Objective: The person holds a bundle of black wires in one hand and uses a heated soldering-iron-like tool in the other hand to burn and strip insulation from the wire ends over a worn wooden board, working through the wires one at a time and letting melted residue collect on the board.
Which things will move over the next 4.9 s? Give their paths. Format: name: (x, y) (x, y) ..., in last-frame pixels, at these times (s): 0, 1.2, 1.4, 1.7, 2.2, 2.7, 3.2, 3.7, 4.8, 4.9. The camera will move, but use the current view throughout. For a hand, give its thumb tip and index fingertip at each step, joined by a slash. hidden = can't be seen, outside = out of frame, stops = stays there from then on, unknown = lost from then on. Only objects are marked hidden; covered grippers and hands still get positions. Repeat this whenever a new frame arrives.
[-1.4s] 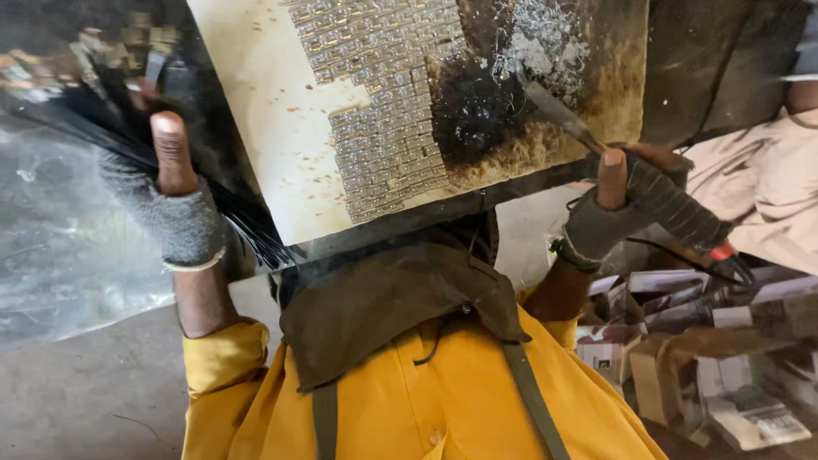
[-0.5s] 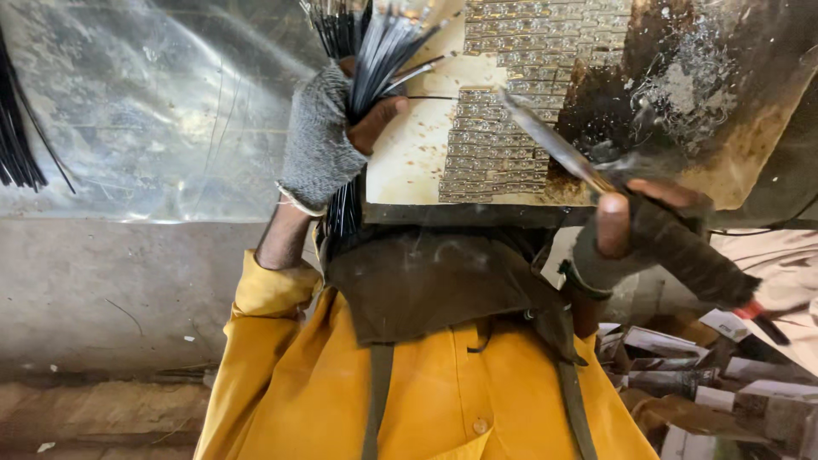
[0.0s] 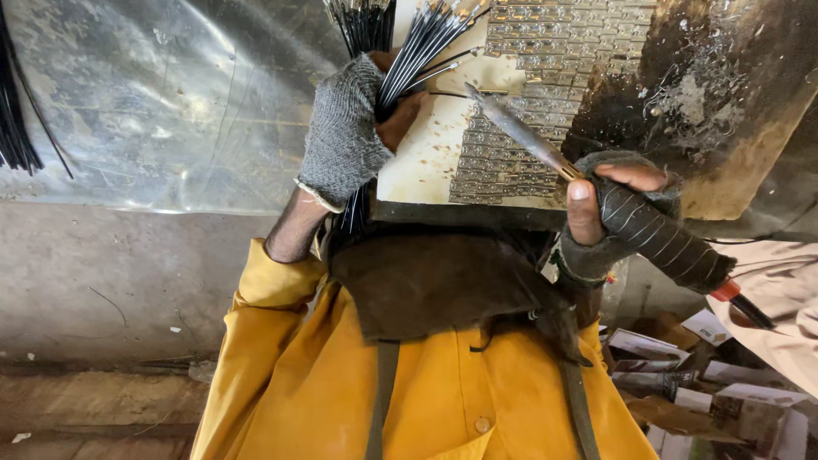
bundle of black wires: (387, 96) (301, 53) (334, 62) (387, 75) (391, 91) (384, 90) (390, 87) (392, 88) (287, 39) (321, 52)
soldering iron with wrapped handle: (607, 202) (715, 242) (720, 244) (708, 242) (632, 217) (622, 206) (610, 194) (589, 204) (709, 248) (702, 237)
left hand: (419, 96)/(408, 75) (342, 44)/outside (378, 56)/(367, 42) (433, 89)/(409, 57) (440, 94)/(402, 53) (430, 85)/(397, 57) (433, 81)/(416, 71) (429, 79)/(412, 60) (338, 44)/(323, 28) (379, 55)/(364, 43)
right hand: (579, 184)/(613, 171) (706, 211)/(732, 221) (712, 210)/(737, 220) (699, 220)/(727, 229) (613, 203)/(652, 198) (599, 190)/(635, 182) (590, 170)/(613, 163) (588, 209)/(599, 184) (700, 217)/(720, 225) (694, 211)/(715, 220)

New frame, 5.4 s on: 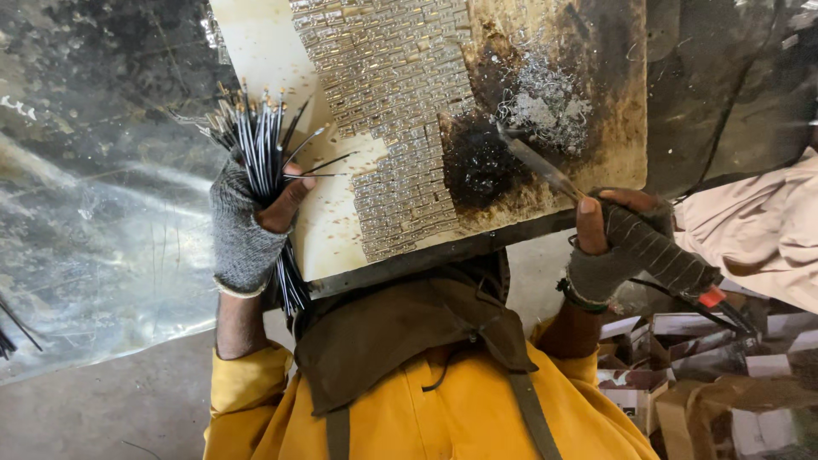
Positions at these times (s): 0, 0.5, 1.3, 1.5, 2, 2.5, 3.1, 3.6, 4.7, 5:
bundle of black wires: (265, 185) (292, 173) (310, 175) (310, 173) (298, 176) (199, 199) (283, 205) (297, 203) (226, 203) (239, 204)
soldering iron with wrapped handle: (610, 220) (626, 215) (503, 220) (495, 240) (624, 211) (607, 212) (529, 234) (503, 228) (613, 232) (610, 237)
left hand: (310, 178)/(290, 169) (328, 174)/(296, 148) (336, 173)/(315, 166) (336, 175)/(317, 170) (329, 176)/(306, 161) (234, 183)/(224, 162) (321, 200)/(294, 188) (329, 197)/(311, 192) (259, 189)/(251, 174) (274, 187)/(261, 173)
right hand: (588, 198)/(613, 199) (607, 196)/(636, 194) (476, 206)/(499, 194) (475, 226)/(493, 217) (606, 189)/(638, 190) (588, 195)/(612, 193) (512, 224)/(535, 211) (479, 224)/(501, 208) (600, 212)/(631, 212) (594, 217)/(617, 218)

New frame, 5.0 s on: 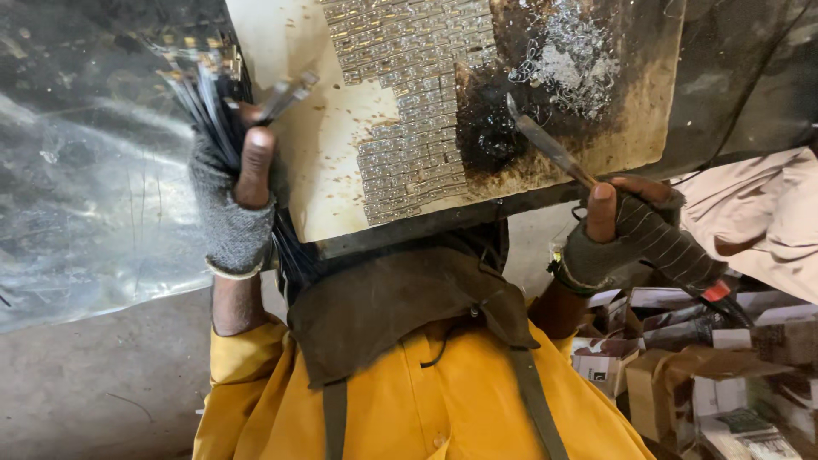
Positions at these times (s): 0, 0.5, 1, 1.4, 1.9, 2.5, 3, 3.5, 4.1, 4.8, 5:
bundle of black wires: (230, 151) (295, 158) (310, 152) (312, 149) (307, 146) (137, 142) (194, 131) (184, 131) (287, 149) (309, 154) (310, 154)
soldering iron with wrapped handle: (620, 207) (560, 202) (521, 197) (490, 218) (654, 186) (657, 206) (621, 208) (589, 210) (610, 212) (547, 196) (533, 208)
left hand: (269, 135)/(254, 118) (335, 152)/(298, 131) (337, 148)/(316, 144) (336, 146)/(313, 140) (327, 152)/(297, 131) (167, 129)/(162, 96) (220, 100)/(202, 78) (231, 102)/(222, 82) (337, 152)/(300, 118) (337, 146)/(320, 142) (339, 147)/(321, 141)
right hand: (607, 185)/(629, 188) (549, 191)/(572, 175) (493, 186)/(520, 171) (473, 205)/(492, 189) (642, 172)/(672, 166) (642, 187)/(665, 192) (605, 188)/(627, 192) (575, 193)/(598, 198) (586, 191)/(602, 184) (527, 186)/(552, 171) (514, 192)/(537, 179)

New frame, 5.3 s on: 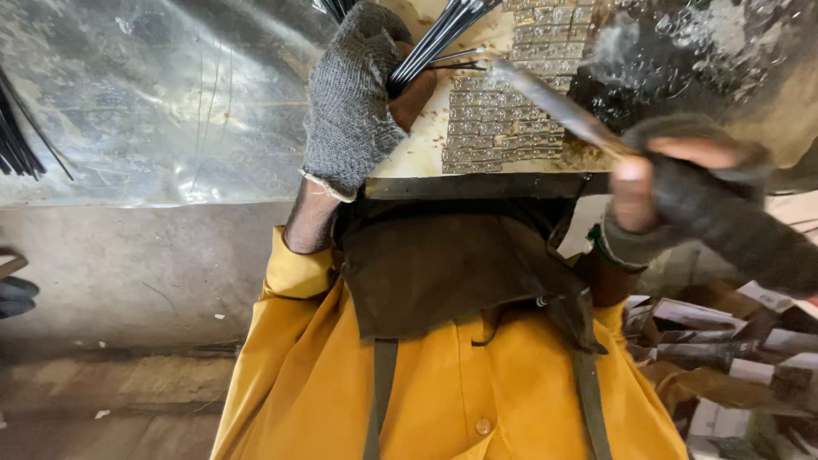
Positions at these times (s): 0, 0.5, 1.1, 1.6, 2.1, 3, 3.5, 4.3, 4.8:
bundle of black wires: (401, 77) (308, 47) (345, 81) (385, 83) (392, 85) (288, 50) (327, 59) (354, 67) (380, 80)
soldering iron with wrapped handle: (658, 176) (767, 236) (775, 232) (633, 195) (587, 204) (766, 221) (774, 164) (760, 173) (768, 178)
left hand: (437, 75)/(414, 63) (367, 46)/(350, 11) (396, 86)/(375, 57) (425, 89)/(402, 75) (427, 83)/(400, 77) (345, 45)/outside (378, 46)/(357, 32) (405, 57)/(383, 38) (422, 75)/(392, 46)
right hand: (668, 152)/(692, 140) (770, 188)/(796, 189) (771, 188)/(797, 190) (624, 173)/(658, 162) (576, 191)/(604, 187) (756, 187)/(795, 194) (755, 138)/(795, 148) (751, 143)/(794, 157) (759, 146)/(806, 156)

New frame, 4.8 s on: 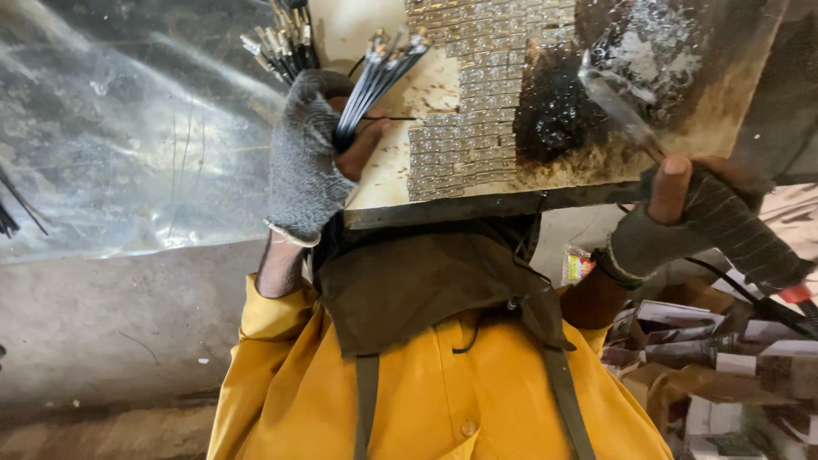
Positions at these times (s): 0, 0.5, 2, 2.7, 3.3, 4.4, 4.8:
bundle of black wires: (348, 128) (357, 131) (326, 125) (361, 134) (355, 133) (358, 129) (363, 127)
soldering iron with wrapped handle: (690, 185) (612, 212) (684, 194) (588, 216) (587, 213) (589, 205) (556, 219)
left hand: (384, 122)/(355, 100) (394, 135)/(374, 125) (369, 117)/(334, 97) (400, 139)/(385, 123) (391, 135)/(377, 122) (390, 133)/(380, 123) (386, 125)/(372, 111)
right hand: (678, 159)/(718, 164) (589, 200)/(623, 188) (659, 175)/(692, 179) (566, 197)/(596, 196) (566, 202)/(593, 200) (573, 188)/(604, 183) (547, 207)/(564, 198)

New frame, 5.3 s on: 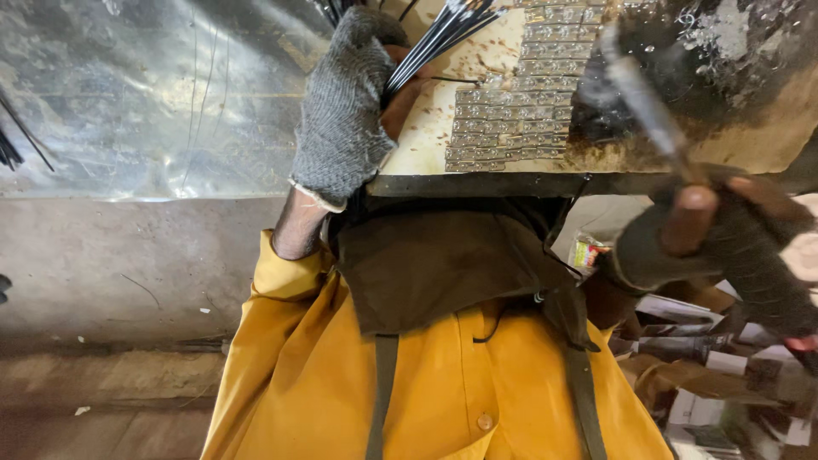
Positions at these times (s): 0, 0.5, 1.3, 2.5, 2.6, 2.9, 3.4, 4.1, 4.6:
bundle of black wires: (396, 82) (367, 78) (364, 98) (368, 95) (358, 94) (275, 82) (377, 104) (401, 100) (399, 101)
soldering iron with wrapped handle: (709, 202) (750, 202) (708, 218) (729, 207) (744, 208) (738, 187) (756, 208) (614, 207) (561, 232)
left hand: (424, 83)/(414, 66) (392, 75)/(382, 43) (410, 111)/(389, 83) (400, 100)/(381, 73) (387, 106)/(370, 67) (326, 66)/(302, 32) (423, 105)/(390, 64) (434, 102)/(414, 94) (433, 102)/(413, 95)
right hand: (672, 179)/(709, 182) (742, 173)/(790, 179) (690, 191)/(725, 178) (703, 166)/(736, 175) (740, 164)/(774, 174) (730, 172)/(761, 182) (734, 174)/(771, 178) (591, 191)/(628, 183) (545, 223)/(576, 222)

